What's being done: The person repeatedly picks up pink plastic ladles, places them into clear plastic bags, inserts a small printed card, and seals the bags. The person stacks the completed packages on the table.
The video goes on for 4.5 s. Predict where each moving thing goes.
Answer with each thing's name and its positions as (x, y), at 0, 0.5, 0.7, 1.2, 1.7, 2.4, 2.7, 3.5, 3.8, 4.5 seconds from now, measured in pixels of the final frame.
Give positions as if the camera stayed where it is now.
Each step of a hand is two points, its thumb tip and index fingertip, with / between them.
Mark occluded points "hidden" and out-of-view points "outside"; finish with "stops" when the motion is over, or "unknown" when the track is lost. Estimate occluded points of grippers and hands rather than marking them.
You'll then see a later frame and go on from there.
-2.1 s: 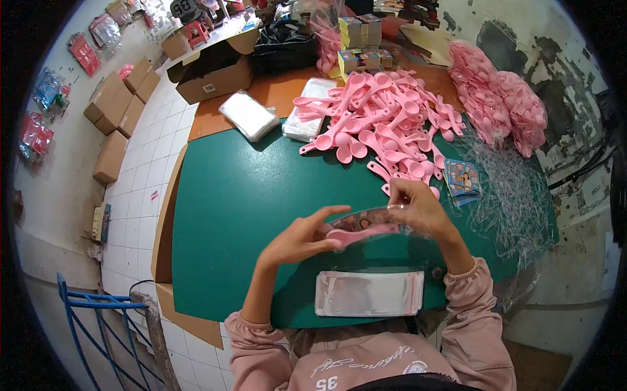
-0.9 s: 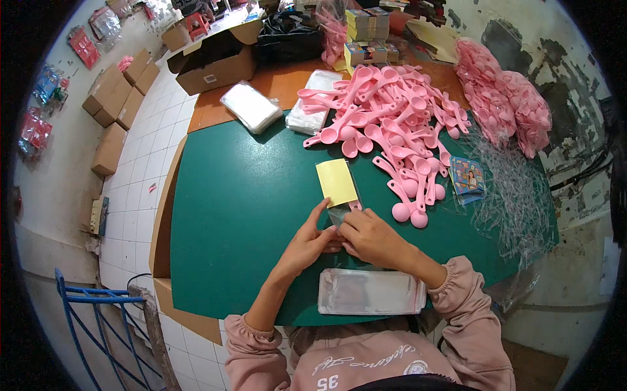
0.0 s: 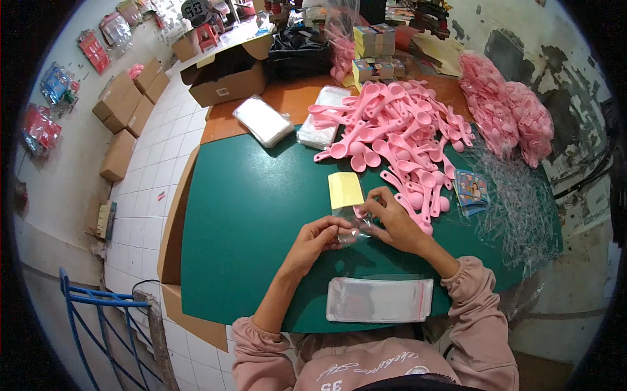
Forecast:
clear packet with pink ladle and card: (347, 197) (349, 197) (350, 197) (337, 197) (201, 188) stops
pink plastic ladle: (436, 195) (436, 195) (436, 195) (436, 195) (440, 194) (446, 192) (441, 242) (391, 209) (376, 213) hidden
clear plastic bag: hidden hidden hidden hidden (385, 297) (389, 294) (400, 271) (374, 230) (363, 233) hidden
left hand: (337, 224)/(348, 224) (343, 233)/(338, 227) (344, 231)/(337, 229) (327, 224)/(322, 201) (366, 258)/(365, 240) (397, 281)/(395, 272) (397, 279)/(408, 266) (368, 221)/(368, 205) (366, 213)/(368, 219) unknown
right hand: (369, 228)/(370, 210) (366, 222)/(367, 220) (368, 216)/(371, 216) (370, 218)/(370, 205) (424, 213)/(435, 196) (460, 197)/(464, 190) (465, 215)/(470, 204) (414, 187)/(423, 182) (396, 196)/(404, 194) (477, 187)/(487, 187)

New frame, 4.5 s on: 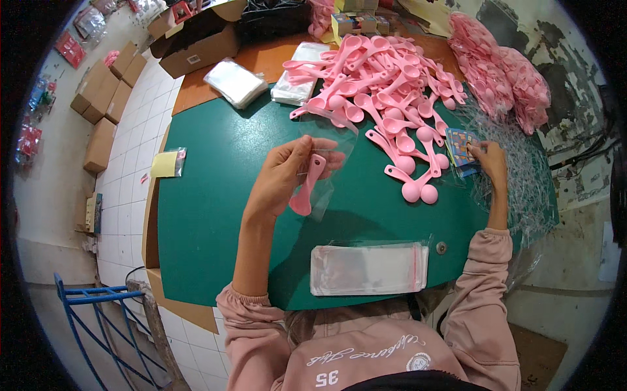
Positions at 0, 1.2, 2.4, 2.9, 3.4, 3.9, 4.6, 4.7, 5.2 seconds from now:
pink plastic ladle: hidden (334, 206) (335, 203) (340, 205) (348, 211) hidden hidden hidden hidden
clear plastic bag: hidden (352, 190) (360, 182) (364, 185) (363, 200) (352, 152) (326, 162) (329, 162) (334, 173)
printed card with yellow back: (462, 147) (367, 177) (370, 173) (370, 180) (363, 185) (338, 142) (329, 151) (330, 152) (334, 167)
right hand: (469, 147)/(479, 148) (388, 176)/(380, 161) (508, 110)/(507, 105) (374, 172)/(372, 161) (362, 194)/(358, 180) (358, 161)/(367, 152) (326, 210)/(327, 197) (326, 208)/(327, 196) (332, 226)/(332, 218)

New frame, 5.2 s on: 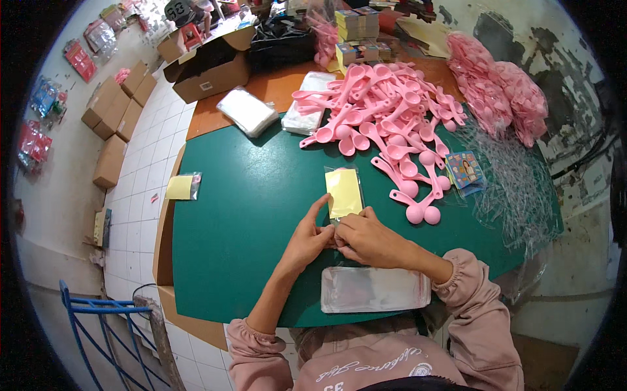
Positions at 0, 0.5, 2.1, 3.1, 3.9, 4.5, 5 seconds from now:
clear plastic bag: (344, 198) (345, 203) (323, 196) (174, 194) stops
printed card with yellow back: (344, 193) (343, 192) (324, 193) (173, 193) stops
pink plastic ladle: (431, 173) (431, 173) (431, 173) (430, 176) (407, 211) (381, 221) (334, 228)
clear plastic bag: hidden hidden (377, 288) (385, 283) (375, 250) (370, 236) (356, 209)
left hand: (334, 226)/(330, 199) (335, 225)/(348, 213) (309, 222)/(305, 200) (393, 267)/(393, 255) (375, 231)/(373, 212) (373, 217)/(382, 225) (342, 184)/(360, 188)
right hand: (343, 247)/(343, 240) (475, 154)/(475, 150) (382, 194)/(379, 181) (439, 184)/(432, 164) (429, 195)/(436, 184) (417, 195)/(413, 192) (476, 164)/(482, 163)

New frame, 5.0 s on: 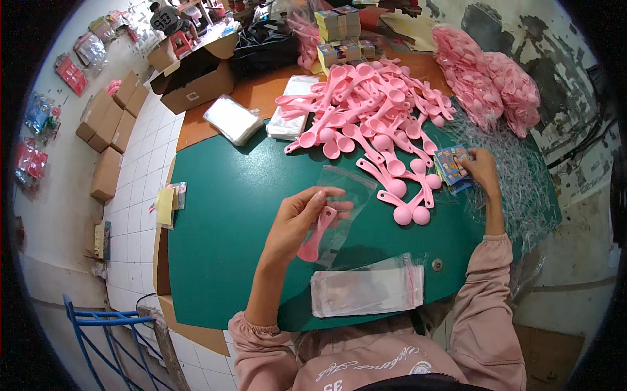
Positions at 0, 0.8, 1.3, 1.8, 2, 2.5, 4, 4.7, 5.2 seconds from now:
pink plastic ladle: hidden hidden hidden (333, 201) (322, 211) hidden hidden hidden hidden
pink plastic ladle: (317, 235) (329, 241) (339, 246) (333, 201) (332, 205) (330, 213) (324, 210) (324, 212) (325, 217)
clear plastic bag: (336, 215) (337, 227) (348, 238) (332, 197) (307, 202) (310, 202) (305, 202) (308, 200) (308, 197)
printed card with yellow back: (452, 164) (369, 204) (355, 221) (324, 189) (301, 191) (305, 193) (300, 188) (304, 185) (305, 182)
left hand: (321, 191)/(341, 193) (337, 209)/(348, 210) (339, 232)/(335, 212) (309, 221)/(295, 195) (314, 228)/(297, 206) (316, 238)/(298, 207) (309, 231)/(295, 200) (306, 233)/(308, 212) (315, 231)/(320, 213)
right hand: (465, 158)/(471, 156) (398, 195)/(388, 184) (362, 220)/(362, 212) (345, 204)/(349, 192) (337, 239)/(329, 216) (328, 251)/(328, 243) (418, 184)/(419, 177) (334, 218)/(330, 208) (332, 231)/(332, 219)

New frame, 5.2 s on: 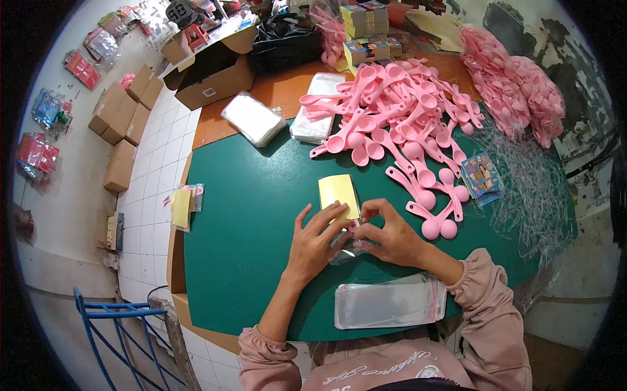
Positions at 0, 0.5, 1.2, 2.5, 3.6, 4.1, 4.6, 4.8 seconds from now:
clear plastic bag: (341, 209) (337, 211) (336, 205) (189, 205) stops
printed card with yellow back: (338, 194) (333, 193) (333, 200) (189, 203) stops
pink plastic ladle: hidden hidden hidden hidden (451, 242) (425, 245) (407, 251) (406, 246)
clear plastic bag: hidden hidden hidden (387, 304) (388, 276) (386, 271) (386, 262) (392, 253)
left hand: (341, 239)/(349, 222) (344, 237)/(347, 222) (343, 235)/(334, 230) (204, 216)/(192, 207) (399, 265)/(397, 256) (397, 261)/(394, 241) (396, 252)/(398, 237) (385, 247)/(393, 252)
right hand: (361, 242)/(362, 231) (367, 245)/(369, 230) (361, 223)/(363, 222) (393, 164)/(398, 152) (471, 229)/(481, 217) (446, 229)/(461, 216) (427, 234)/(442, 223) (428, 231)/(436, 221)

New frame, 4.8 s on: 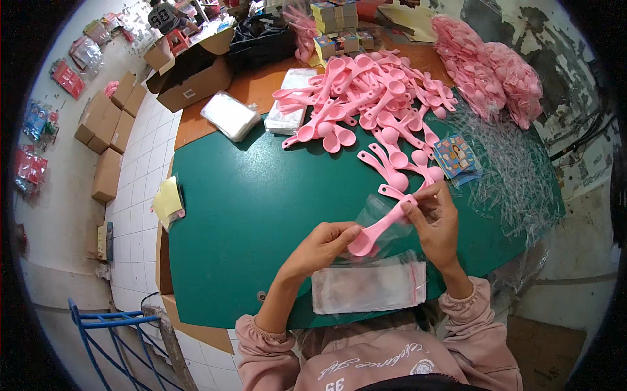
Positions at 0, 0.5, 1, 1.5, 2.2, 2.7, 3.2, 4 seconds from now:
pink plastic ladle: (380, 227) (336, 239) (337, 239) (334, 239) (348, 242) (343, 240) (347, 239) (332, 200)
clear plastic bag: (368, 237) (349, 217) (350, 220) (340, 222) (364, 230) (361, 222) (357, 235) (319, 191)
printed card with yellow back: (455, 155) (453, 155) (391, 170) (375, 197) (371, 223) (365, 216) (345, 200) (313, 177)
left hand: (359, 229)/(368, 234) (332, 201)/(350, 204) (338, 202)/(353, 204) (338, 204)/(350, 207) (351, 222)/(357, 218) (346, 215)/(354, 208) (350, 222)/(334, 182) (314, 219)/(303, 198)
right hand: (400, 209)/(408, 199) (460, 143)/(465, 135) (427, 159)/(424, 148) (401, 185)/(397, 172) (392, 212)/(378, 201) (416, 182)/(410, 165) (357, 234)/(350, 223) (345, 231)/(336, 210)

